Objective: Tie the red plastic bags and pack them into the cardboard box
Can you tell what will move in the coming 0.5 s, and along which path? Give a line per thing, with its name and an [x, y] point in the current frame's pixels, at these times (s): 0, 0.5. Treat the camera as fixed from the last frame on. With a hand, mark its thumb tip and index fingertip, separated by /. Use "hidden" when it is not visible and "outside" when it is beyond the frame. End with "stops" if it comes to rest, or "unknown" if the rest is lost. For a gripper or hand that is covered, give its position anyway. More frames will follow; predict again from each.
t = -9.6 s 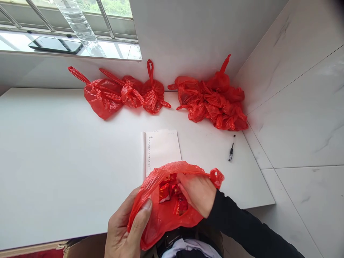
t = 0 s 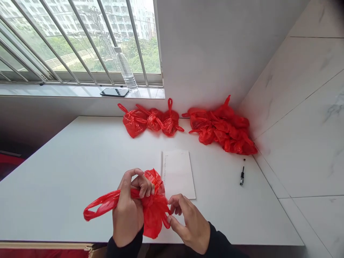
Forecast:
red plastic bag: [153, 206] [165, 212]
left hand: [131, 172]/[143, 177] [122, 183]/[136, 202]
right hand: [172, 220]/[169, 208] [196, 188]/[194, 203]

